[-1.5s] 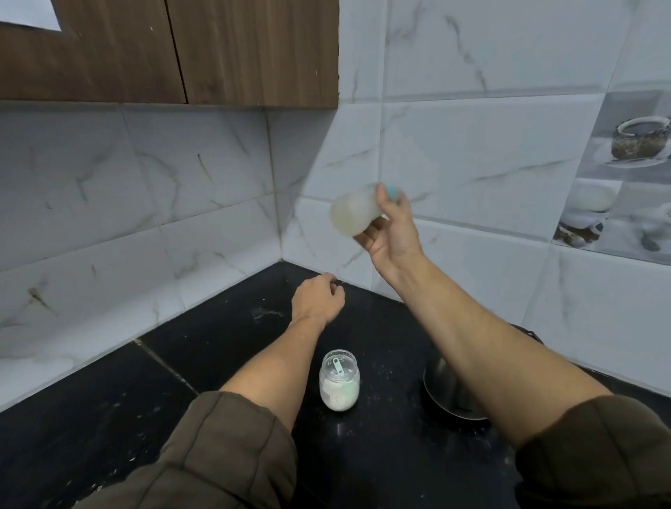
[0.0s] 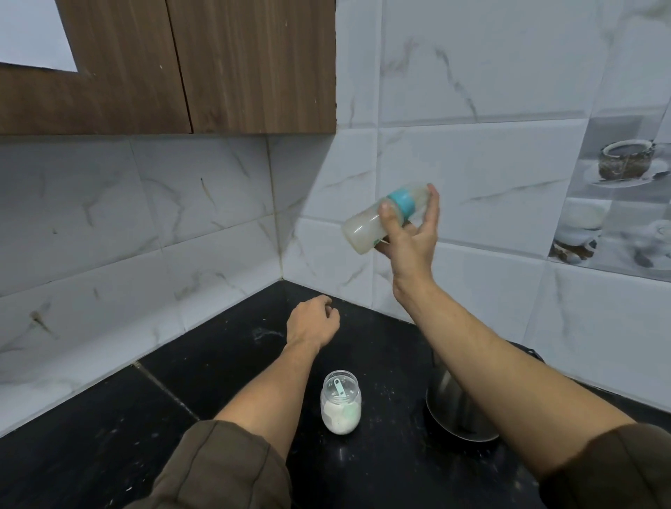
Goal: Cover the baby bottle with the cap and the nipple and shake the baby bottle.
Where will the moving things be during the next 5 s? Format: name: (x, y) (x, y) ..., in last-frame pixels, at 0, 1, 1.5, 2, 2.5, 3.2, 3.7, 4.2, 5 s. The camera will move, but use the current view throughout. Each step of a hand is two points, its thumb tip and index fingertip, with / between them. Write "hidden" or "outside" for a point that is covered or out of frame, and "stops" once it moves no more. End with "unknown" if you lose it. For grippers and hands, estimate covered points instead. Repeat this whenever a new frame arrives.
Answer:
baby bottle with blue collar: (384, 217) (340, 240) (353, 225) (357, 229) (339, 248) (350, 231) (339, 247) (339, 244) (342, 238)
right hand: (371, 214)/(410, 186) (339, 233)/(360, 185) (353, 214)/(378, 186) (358, 217)/(372, 197) (342, 230)/(353, 203) (355, 216)/(361, 205) (349, 220)/(343, 215) (352, 212)/(348, 212) (350, 219)/(371, 184)

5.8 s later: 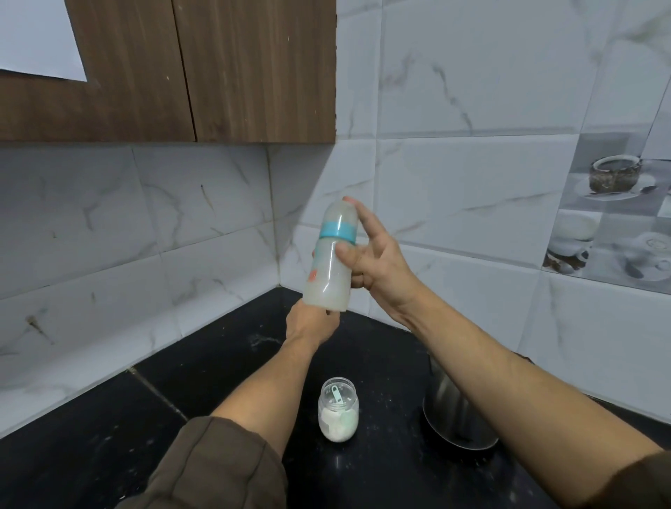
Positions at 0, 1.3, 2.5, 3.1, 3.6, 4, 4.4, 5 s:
baby bottle with blue collar: (332, 256) (341, 221) (344, 235) (342, 236) (331, 236) (336, 231) (338, 245) (359, 206)
right hand: (340, 237)/(357, 198) (347, 205)/(366, 184) (355, 207)/(352, 207) (351, 209)/(344, 214) (332, 234)/(346, 183) (336, 226)/(358, 173) (338, 234)/(356, 182) (346, 212)/(375, 164)

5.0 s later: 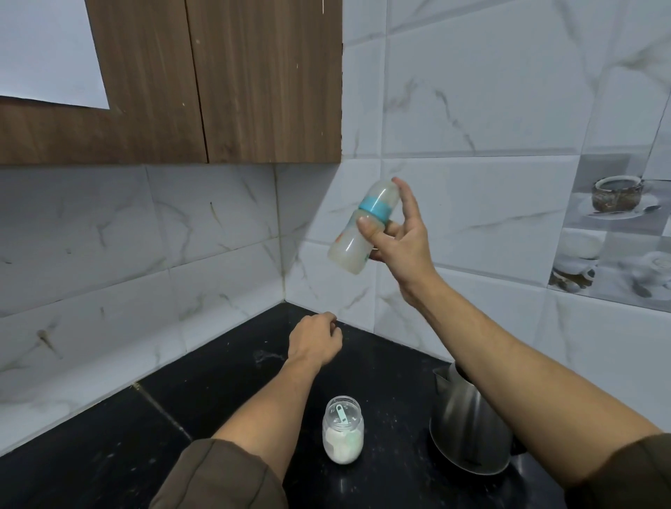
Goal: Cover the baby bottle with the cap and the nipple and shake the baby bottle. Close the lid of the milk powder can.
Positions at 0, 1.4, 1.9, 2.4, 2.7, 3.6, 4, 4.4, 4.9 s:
baby bottle with blue collar: (364, 226) (343, 246) (366, 239) (352, 250) (356, 244) (390, 409) (397, 446) (402, 454) (390, 442)
left hand: (334, 325)/(332, 320) (333, 325)/(331, 316) (333, 329)/(332, 325) (338, 326)/(336, 322) (335, 324)/(333, 319) (340, 366)/(339, 356) (345, 378)/(345, 368) (338, 376)/(337, 364) (306, 353)/(304, 341)
right hand: (351, 232)/(379, 185) (346, 236)/(367, 198) (371, 223)/(394, 203) (357, 239)/(371, 209) (363, 229)/(380, 203) (377, 417)/(396, 388) (387, 457)/(405, 422) (386, 463)/(409, 428) (350, 355)/(349, 349)

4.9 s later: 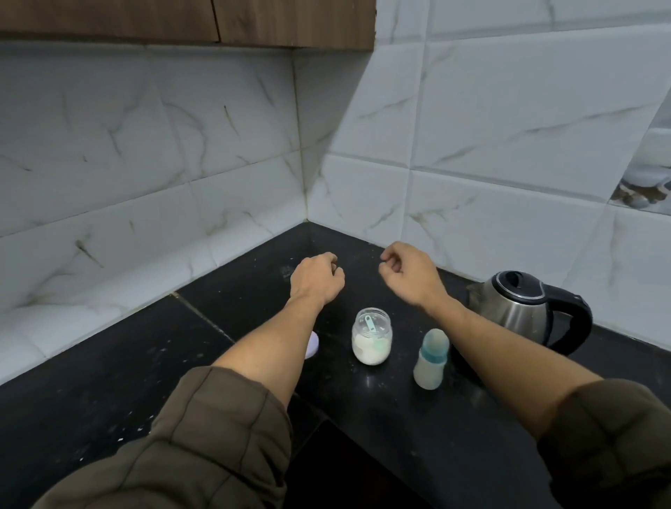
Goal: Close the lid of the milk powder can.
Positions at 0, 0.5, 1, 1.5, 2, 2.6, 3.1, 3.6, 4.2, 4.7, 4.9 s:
round lavender lid: (310, 344) (310, 344) (295, 341) (299, 287) (372, 282) (368, 311) stops
left hand: (337, 266)/(334, 255) (285, 270)/(284, 263) (271, 281)/(268, 274) (287, 279)/(285, 273) (347, 298)/(348, 286) (353, 345)/(353, 317) (376, 356)/(363, 327) (378, 353)/(363, 323) stops
right hand: (383, 269)/(383, 263) (303, 318)/(297, 303) (296, 356)/(286, 325) (295, 301)/(308, 280) (365, 297)/(385, 296) (358, 325)/(371, 301) (354, 329)/(368, 302) (370, 296)/(395, 326) (362, 329)/(367, 302) (363, 321)/(369, 301) (361, 327)/(372, 307)

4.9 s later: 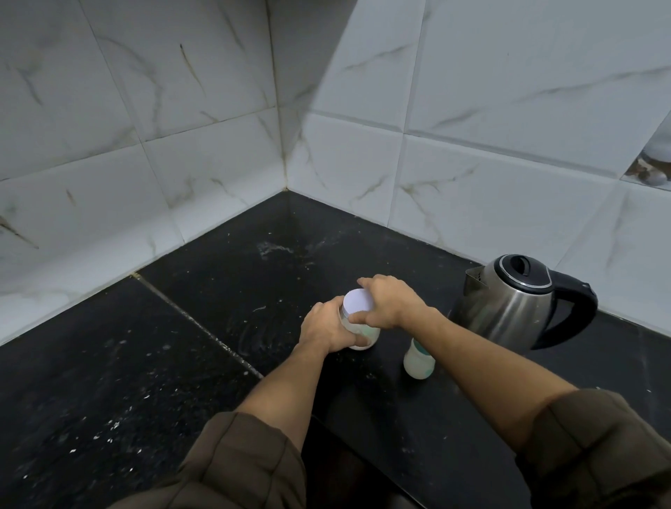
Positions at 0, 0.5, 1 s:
round lavender lid: (358, 302) (357, 302) (385, 281)
clear jar of milk powder: (361, 329) (362, 327) (387, 307)
left hand: (368, 342)/(350, 308) (370, 339)/(352, 303) (387, 331)/(365, 282)
right hand: (349, 316)/(361, 292) (358, 322)/(369, 300) (382, 294)/(400, 276)

